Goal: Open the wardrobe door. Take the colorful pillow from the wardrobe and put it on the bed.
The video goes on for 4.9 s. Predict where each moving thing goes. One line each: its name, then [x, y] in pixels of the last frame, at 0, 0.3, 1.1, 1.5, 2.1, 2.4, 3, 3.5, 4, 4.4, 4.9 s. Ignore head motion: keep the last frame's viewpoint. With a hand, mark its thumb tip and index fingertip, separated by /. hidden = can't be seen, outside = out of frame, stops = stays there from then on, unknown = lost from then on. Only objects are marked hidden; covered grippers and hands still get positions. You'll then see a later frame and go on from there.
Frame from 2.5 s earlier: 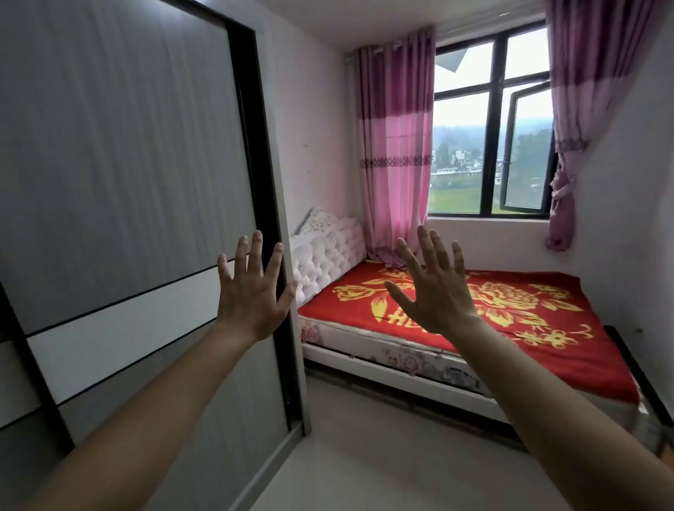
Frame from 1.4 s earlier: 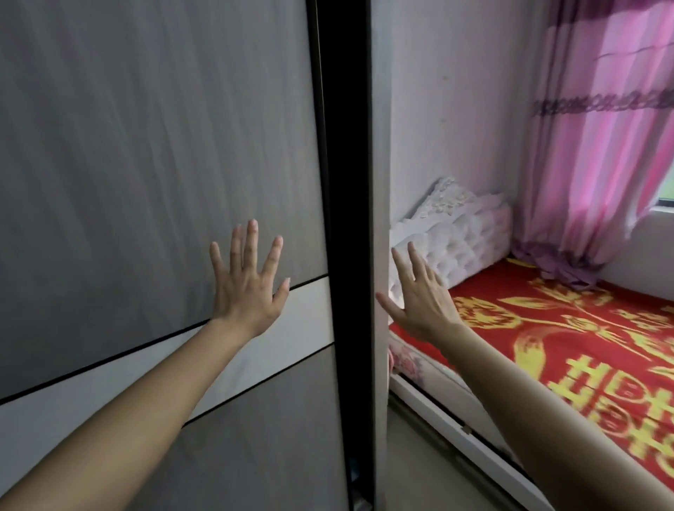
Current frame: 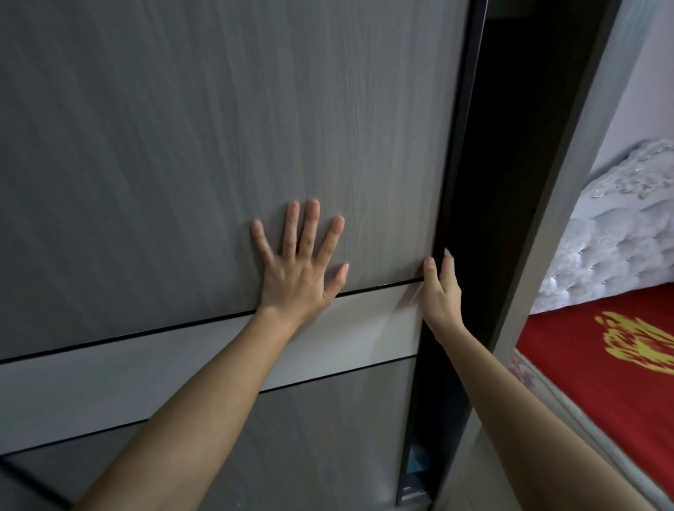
grey sliding wardrobe door: [242, 232] [194, 251] outside outside outside outside outside hidden hidden hidden hidden
colorful patterned pillow: hidden [337, 444] [337, 444] [337, 444] [337, 444] [337, 444] [337, 444] [337, 444] [337, 444] [337, 444] [346, 421]
left hand: [345, 262]/[334, 215] [294, 272]/[277, 225] [85, 316]/[18, 272] [1, 359]/outside [19, 346]/outside [187, 341]/[182, 300] [318, 384]/[318, 351] [329, 427]/[323, 398] [335, 487]/[324, 453] [322, 477]/[325, 455] [314, 427]/[319, 416]
right hand: [431, 258]/[445, 246] [383, 272]/[396, 254] [185, 329]/[200, 285] [109, 373]/[102, 326] [120, 371]/[106, 343] [254, 343]/[246, 320] [394, 382]/[391, 355] [378, 421]/[370, 399] [364, 481]/[357, 445] [368, 461]/[359, 445] [365, 422]/[358, 410]

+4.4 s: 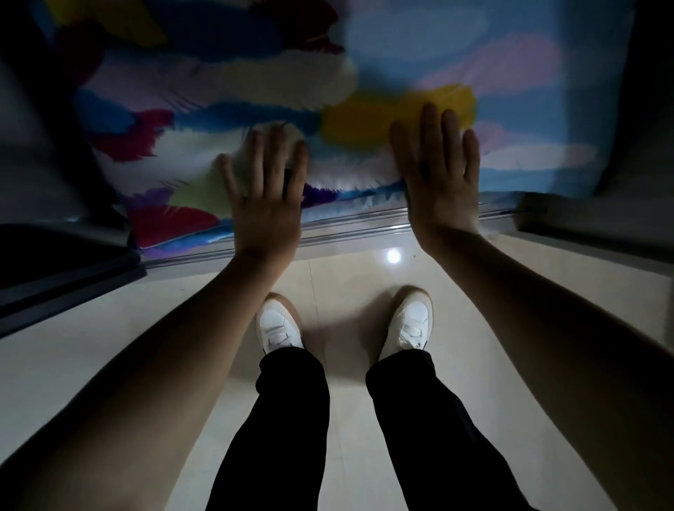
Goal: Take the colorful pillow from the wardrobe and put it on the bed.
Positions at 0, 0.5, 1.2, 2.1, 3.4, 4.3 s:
colorful patterned pillow: [342, 90] [365, 29] [348, 176] outside hidden hidden
left hand: [287, 191]/[296, 140] [175, 64]/outside [202, 400]/[159, 196] unknown
right hand: [419, 166]/[407, 123] [548, 65]/outside [515, 364]/[463, 196] unknown

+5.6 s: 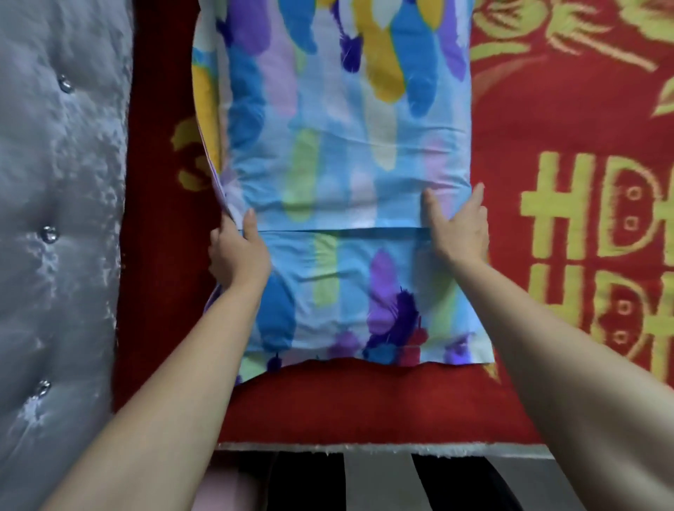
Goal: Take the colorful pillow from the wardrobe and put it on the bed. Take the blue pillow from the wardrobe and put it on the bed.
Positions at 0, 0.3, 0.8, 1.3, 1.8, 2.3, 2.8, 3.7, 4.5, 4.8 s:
colorful patterned pillow: [348, 163] [317, 142] [264, 118] [266, 126] stops
left hand: [248, 212]/[230, 216] [161, 141]/[172, 163] [205, 218]/[160, 179] [215, 234]/[183, 196] [213, 255]/[188, 227] outside unknown
right hand: [430, 193]/[483, 187] [427, 163]/[462, 151] [317, 201]/[363, 163] [336, 229]/[364, 201] [340, 260]/[353, 228] [640, 444]/outside unknown

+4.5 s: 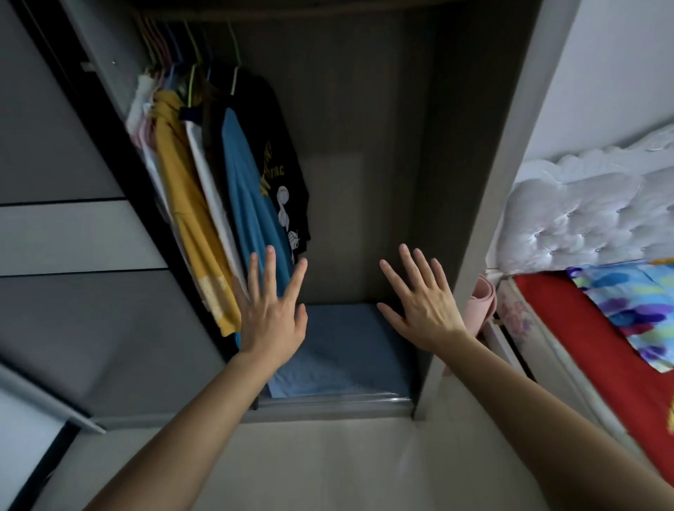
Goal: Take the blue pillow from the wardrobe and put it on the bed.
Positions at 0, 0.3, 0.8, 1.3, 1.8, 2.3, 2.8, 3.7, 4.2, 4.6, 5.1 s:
plain blue pillow: [337, 350] [337, 350] [337, 350] [337, 350] [337, 350] [330, 344] [328, 355] [333, 335] [339, 314] [391, 364] [657, 458]
left hand: [301, 306]/[298, 260] [303, 282]/[298, 244] [313, 282]/[312, 259] [316, 334]/[318, 318] [318, 380]/[319, 353] [315, 366]/[320, 355] [306, 386]/[312, 371] [310, 343]/[319, 326] [309, 303]/[324, 291] [362, 337]/[383, 328] [602, 391]/[634, 389]
right hand: [383, 304]/[388, 262] [367, 291]/[372, 253] [365, 294]/[368, 264] [351, 344]/[354, 320] [351, 376]/[353, 350] [355, 367]/[352, 352] [350, 386]/[347, 367] [358, 358]/[359, 337] [374, 325]/[370, 301] [438, 391]/[439, 353] outside

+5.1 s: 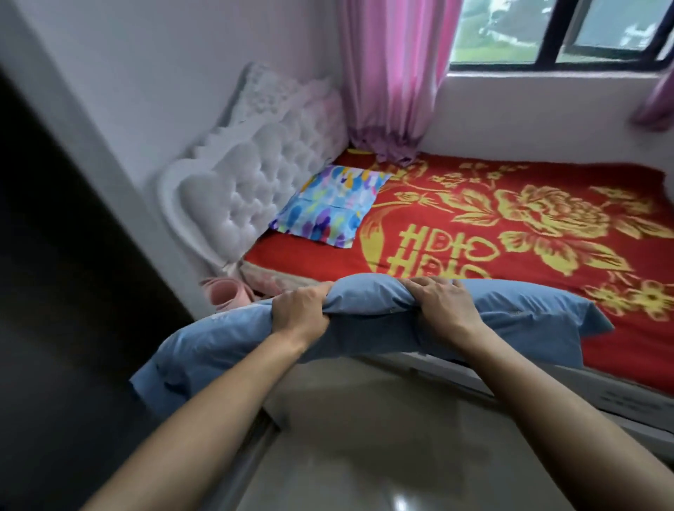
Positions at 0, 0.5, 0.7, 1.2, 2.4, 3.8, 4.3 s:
plain blue pillow: [369, 316] [359, 237] [341, 221] [340, 183] [339, 168] [332, 190] [331, 190]
left hand: [325, 306]/[335, 287] [319, 223]/[334, 197] [302, 203]/[312, 183] [311, 161]/[319, 151] [320, 157]/[320, 161] [301, 179]/[293, 189] [309, 197]/[305, 192]
right hand: [417, 302]/[396, 274] [404, 220]/[390, 200] [374, 199]/[362, 183] [364, 160]/[356, 149] [344, 160]/[353, 159] [346, 175]/[357, 186] [329, 203]/[344, 202]

